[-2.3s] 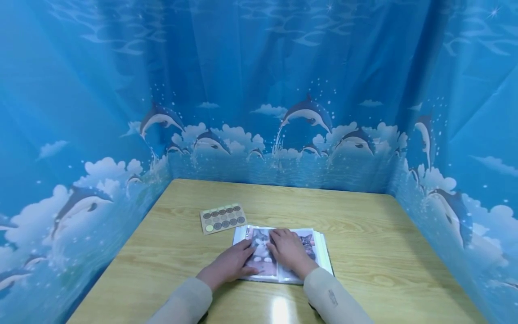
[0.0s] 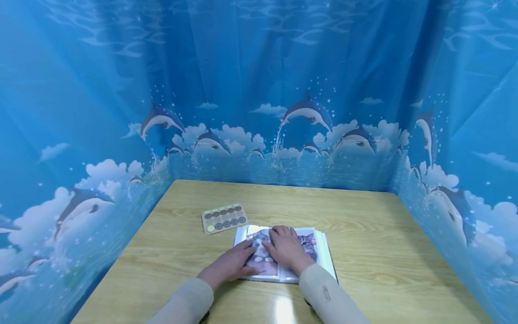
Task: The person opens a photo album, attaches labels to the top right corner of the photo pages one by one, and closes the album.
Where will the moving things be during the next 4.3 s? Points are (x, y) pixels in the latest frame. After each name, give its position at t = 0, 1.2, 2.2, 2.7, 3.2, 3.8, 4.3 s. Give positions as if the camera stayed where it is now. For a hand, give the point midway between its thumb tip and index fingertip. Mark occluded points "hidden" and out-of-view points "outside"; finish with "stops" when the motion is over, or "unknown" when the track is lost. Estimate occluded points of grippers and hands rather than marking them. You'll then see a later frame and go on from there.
right hand: (265, 236) (266, 240) (270, 239) (270, 239) (270, 239) (271, 240) (280, 240)

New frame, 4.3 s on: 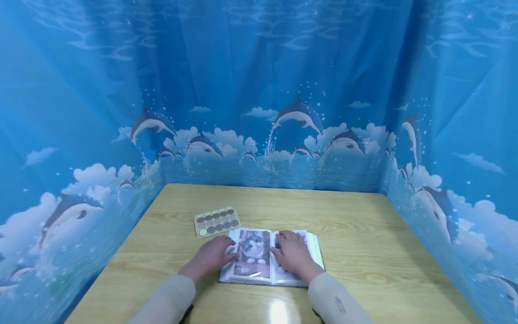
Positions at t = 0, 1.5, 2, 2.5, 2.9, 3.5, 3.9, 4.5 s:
sheet of round stickers: (217, 221) (217, 221) (217, 221) (214, 222) (211, 221) (211, 222) (213, 217) (225, 206)
round brown sticker: (211, 229) (211, 230) (211, 229) hidden hidden hidden (206, 227) (221, 214)
left hand: (235, 251) (199, 230) (197, 230) (198, 230) (200, 230) (199, 229) (192, 219) (209, 206)
right hand: (273, 242) (298, 243) stops

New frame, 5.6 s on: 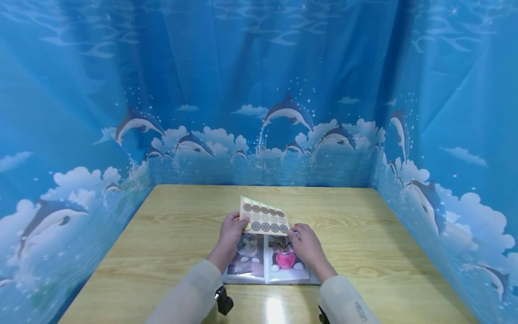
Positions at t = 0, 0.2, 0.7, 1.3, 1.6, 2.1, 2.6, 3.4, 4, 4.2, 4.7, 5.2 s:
sheet of round stickers: (264, 218) (266, 221) (272, 220) (273, 223) (272, 225) (269, 225) (271, 223) stops
round brown sticker: (256, 226) (257, 229) (264, 227) (265, 225) (267, 228) (271, 230) hidden hidden hidden hidden hidden hidden
left hand: (246, 217) (247, 219) (255, 228) (260, 230) (262, 232) (266, 233) (270, 235) stops
right hand: (288, 231) (290, 234) (297, 231) (300, 229) (292, 228) (276, 230) (273, 234) stops

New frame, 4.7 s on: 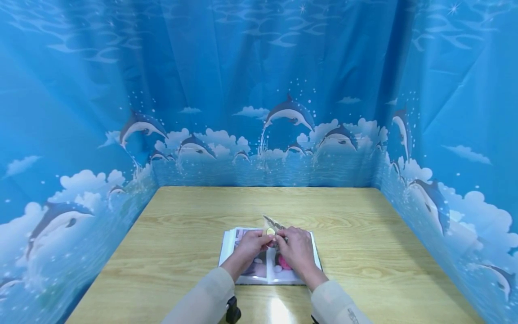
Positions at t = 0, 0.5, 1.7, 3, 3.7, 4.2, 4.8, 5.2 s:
sheet of round stickers: (274, 227) (275, 226) (275, 227) (277, 226) (278, 223) (272, 229) (250, 225) (229, 229)
left hand: (274, 239) (273, 238) (275, 239) (273, 238) (268, 236) (260, 232) (238, 227) (214, 232)
right hand: (276, 236) (274, 237) (275, 237) (280, 236) (282, 233) (288, 233) (298, 240) (302, 242)

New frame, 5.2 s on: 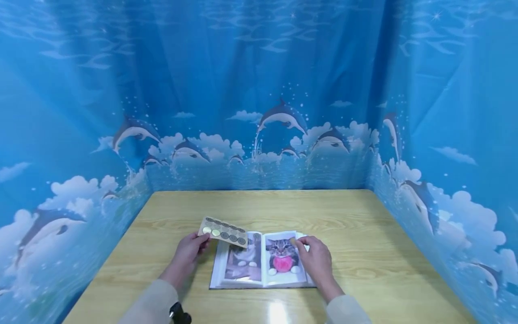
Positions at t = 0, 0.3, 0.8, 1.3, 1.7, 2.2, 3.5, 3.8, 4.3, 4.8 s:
sheet of round stickers: (223, 232) (210, 236) (199, 240) (192, 243) (188, 246) stops
left hand: (209, 236) (193, 241) (181, 246) (173, 249) (160, 252) (166, 248) (238, 239) (255, 243) (275, 255) (284, 258)

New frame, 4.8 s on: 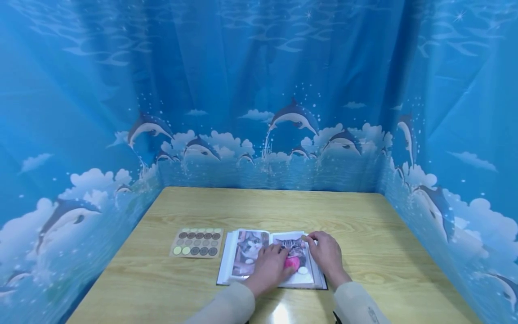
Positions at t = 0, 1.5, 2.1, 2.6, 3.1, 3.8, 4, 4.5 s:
right hand: (307, 239) (301, 234) (296, 238) (295, 241) stops

